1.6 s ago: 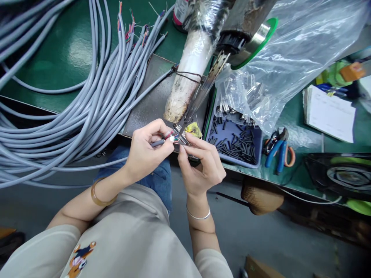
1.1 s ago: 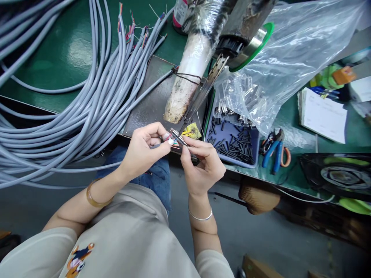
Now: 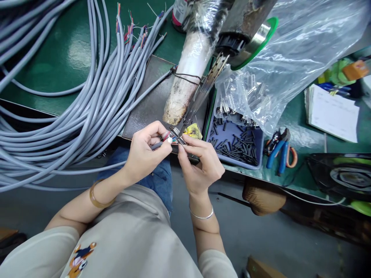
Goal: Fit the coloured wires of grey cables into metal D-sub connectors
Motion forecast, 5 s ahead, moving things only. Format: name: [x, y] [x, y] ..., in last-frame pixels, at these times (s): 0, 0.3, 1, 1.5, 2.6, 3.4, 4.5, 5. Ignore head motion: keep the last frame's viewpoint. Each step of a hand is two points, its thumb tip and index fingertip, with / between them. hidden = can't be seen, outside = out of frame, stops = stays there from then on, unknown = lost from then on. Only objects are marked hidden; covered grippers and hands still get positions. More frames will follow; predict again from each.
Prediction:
grey cable with metal D-sub connector: [174, 139] [175, 139] [173, 147] [174, 146] [174, 139] stops
thin silver solder wire: [198, 124] [199, 123] [209, 130] [200, 128] [200, 126] stops
left hand: [172, 143]/[164, 144] [173, 144]/[166, 144] [175, 154]/[168, 151] [175, 153]/[167, 153] [170, 144]/[166, 145] stops
right hand: [179, 147]/[180, 148] [180, 149]/[180, 153] [214, 163]/[218, 158] [182, 155]/[181, 155] [180, 148]/[182, 153] [181, 145]/[182, 150] [179, 144]/[180, 150] [178, 147]/[180, 153]

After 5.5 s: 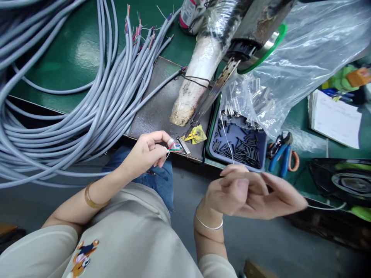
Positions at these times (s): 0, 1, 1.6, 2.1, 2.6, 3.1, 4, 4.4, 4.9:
grey cable with metal D-sub connector: [180, 147] [178, 148] [181, 140] [183, 138] [181, 139] [182, 138] [184, 146] [186, 163] [178, 155]
thin silver solder wire: [225, 136] [218, 153] [207, 137] [210, 127] [209, 123] [209, 125] [207, 125] [204, 147] [214, 148]
left hand: [168, 153]/[171, 149] [174, 156]/[166, 150] [178, 145]/[172, 146] [178, 142]/[175, 144] [179, 143]/[172, 144] [179, 142]/[174, 146] [184, 149]/[172, 147] [185, 169]/[174, 160] [175, 163]/[169, 163]
right hand: [234, 171]/[253, 168] [206, 176]/[205, 174] [188, 153]/[188, 160] [188, 148]/[189, 155] [185, 151]/[185, 160] [186, 148]/[189, 157] [192, 163]/[197, 167] [193, 164]/[197, 169] [211, 169]/[214, 162]

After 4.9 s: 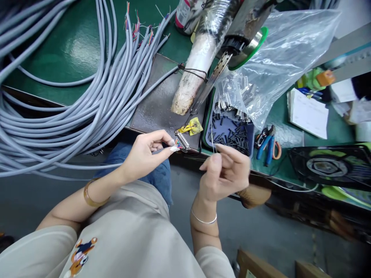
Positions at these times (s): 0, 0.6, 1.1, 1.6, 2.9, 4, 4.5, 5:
grey cable with metal D-sub connector: [180, 142] [179, 131] [181, 126] [182, 127] [179, 153] [177, 142] [180, 142] [181, 141]
thin silver solder wire: [212, 133] [205, 116] [207, 111] [206, 112] [234, 133] [205, 135] [203, 127] [208, 126]
left hand: [177, 149]/[171, 150] [175, 137]/[171, 139] [176, 132]/[173, 134] [178, 134]/[175, 136] [163, 159]/[177, 158] [175, 151]/[173, 152] [170, 155]/[178, 149] [178, 153]/[177, 154]
right hand: [210, 152]/[213, 145] [184, 142]/[184, 148] [188, 137]/[188, 140] [188, 139]/[191, 144] [238, 156]/[231, 153] [193, 154]/[190, 155] [186, 150]/[186, 160] [220, 156]/[233, 151]

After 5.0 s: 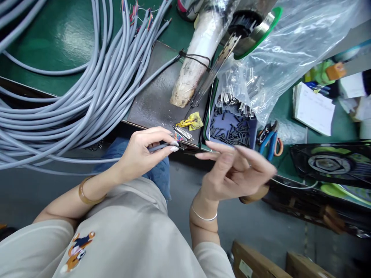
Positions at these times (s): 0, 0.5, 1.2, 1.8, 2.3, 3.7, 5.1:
grey cable with metal D-sub connector: [180, 136] [178, 125] [182, 117] [180, 120] [179, 119] [179, 122] [181, 116]
thin silver solder wire: [209, 120] [205, 108] [204, 105] [200, 109] [204, 107] [209, 109] [205, 100]
left hand: [177, 148]/[176, 149] [172, 133]/[167, 134] [179, 124]/[172, 125] [177, 127]/[170, 126] [178, 128]/[169, 128] [176, 132]/[170, 131] [181, 124]/[172, 121]
right hand: [221, 152]/[236, 146] [186, 140]/[187, 145] [188, 130]/[191, 133] [185, 129]/[187, 133] [184, 130]/[185, 134] [191, 135]/[194, 132] [187, 126]/[188, 127]

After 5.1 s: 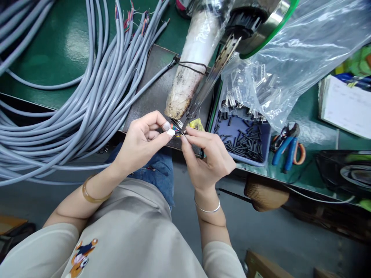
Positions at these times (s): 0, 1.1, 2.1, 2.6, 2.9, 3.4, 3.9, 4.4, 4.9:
grey cable with metal D-sub connector: [176, 128] [175, 131] [175, 143] [142, 164] [137, 170] [154, 179] [167, 188] [175, 156] [179, 164]
grey cable with metal D-sub connector: hidden hidden hidden hidden [133, 164] [149, 192] [160, 201] [168, 172] [170, 178]
thin silver solder wire: [202, 110] [204, 109] [198, 123] [204, 139] [208, 151] [217, 177] [223, 167] [216, 155] [214, 145]
left hand: [176, 136]/[166, 134] [176, 140]/[165, 137] [169, 144]/[169, 148] [134, 168]/[139, 162] [120, 176]/[127, 173] [127, 195]/[140, 194] [129, 197]/[147, 201] [152, 175]/[155, 172] [151, 177]/[157, 177]
right hand: [183, 138]/[183, 140] [182, 142]/[181, 148] [184, 146]/[189, 152] unknown

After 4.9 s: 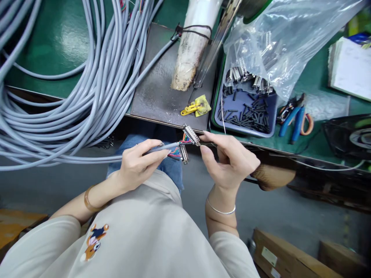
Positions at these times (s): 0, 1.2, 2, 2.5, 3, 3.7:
grey cable with metal D-sub connector: [188, 137] [176, 144] [172, 147] [173, 146] [176, 140] [177, 143]
thin silver solder wire: [223, 112] [203, 106] [245, 121] [221, 117] [210, 111] [206, 117]
left hand: [162, 154]/[168, 153] [170, 154]/[171, 156] [166, 155]/[164, 159] [167, 153]/[165, 159] [171, 150]/[171, 149] [167, 153]/[170, 152]
right hand: [200, 145]/[200, 135] [182, 138]/[175, 130] [295, 176]/[256, 143] [211, 136]/[204, 129] [187, 140]/[180, 136] [187, 147]/[178, 138]

